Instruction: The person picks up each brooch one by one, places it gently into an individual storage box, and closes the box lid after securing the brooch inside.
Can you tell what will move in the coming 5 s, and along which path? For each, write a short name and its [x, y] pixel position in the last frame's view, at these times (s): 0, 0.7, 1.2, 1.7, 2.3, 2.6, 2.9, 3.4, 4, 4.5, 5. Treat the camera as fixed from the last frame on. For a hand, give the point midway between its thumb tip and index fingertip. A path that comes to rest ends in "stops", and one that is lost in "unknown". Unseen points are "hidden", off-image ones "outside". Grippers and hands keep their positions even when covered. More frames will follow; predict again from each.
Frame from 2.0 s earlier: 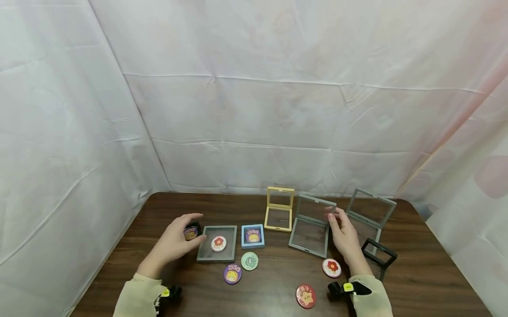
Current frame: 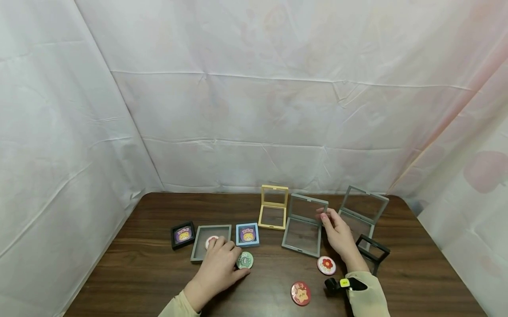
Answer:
round green brooch: [245, 261] [245, 262] [245, 263] [251, 255] [284, 239] [291, 235] [294, 232] [297, 232] stops
left hand: [243, 267] [244, 267] [245, 267] [252, 260] [285, 243] [292, 237] [297, 234] [300, 233] stops

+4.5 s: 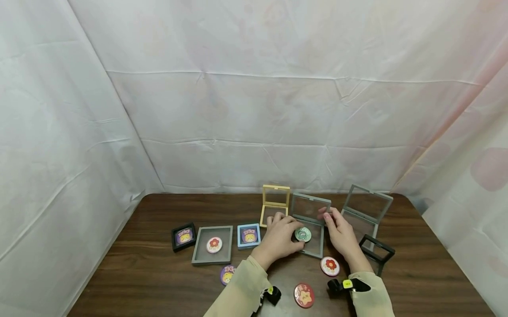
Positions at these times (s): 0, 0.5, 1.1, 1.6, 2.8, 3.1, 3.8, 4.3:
left hand: [304, 235] [304, 235] [305, 236] [304, 236] [284, 216] [285, 212] [291, 221] [293, 231]
right hand: [322, 213] [322, 213] [322, 213] [322, 213] [322, 217] [323, 223] [322, 231] [322, 238]

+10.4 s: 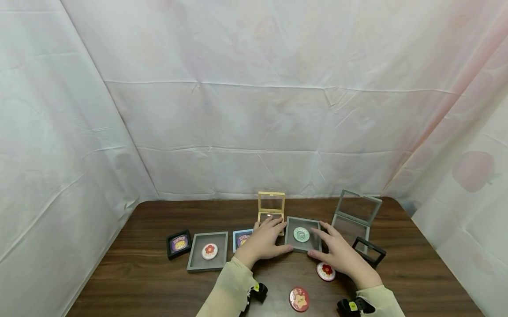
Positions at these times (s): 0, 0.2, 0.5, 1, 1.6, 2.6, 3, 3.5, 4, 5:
yellow hinged display box: [271, 214] [271, 214] [272, 217] [273, 217] [272, 218] [275, 220] [278, 226] stops
white brooch with red flower: [326, 271] [326, 271] [326, 271] [326, 271] [326, 271] [326, 271] [326, 271] [325, 270] [326, 270] [318, 265]
left hand: [290, 236] [290, 236] [288, 236] [266, 225] [263, 228] [265, 234] [267, 242] [267, 239] stops
right hand: [308, 242] [309, 242] [311, 243] [313, 242] [318, 239] [317, 247] [322, 258] [325, 269] [326, 274] [316, 268]

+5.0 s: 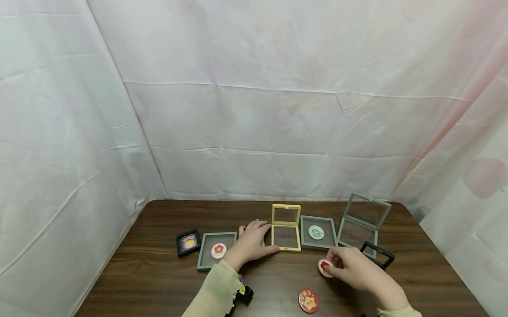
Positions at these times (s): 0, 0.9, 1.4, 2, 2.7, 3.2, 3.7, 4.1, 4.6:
white brooch with red flower: [327, 268] [309, 242] [298, 233] [289, 234] stops
right hand: [326, 270] [308, 241] [299, 234] [290, 234] stops

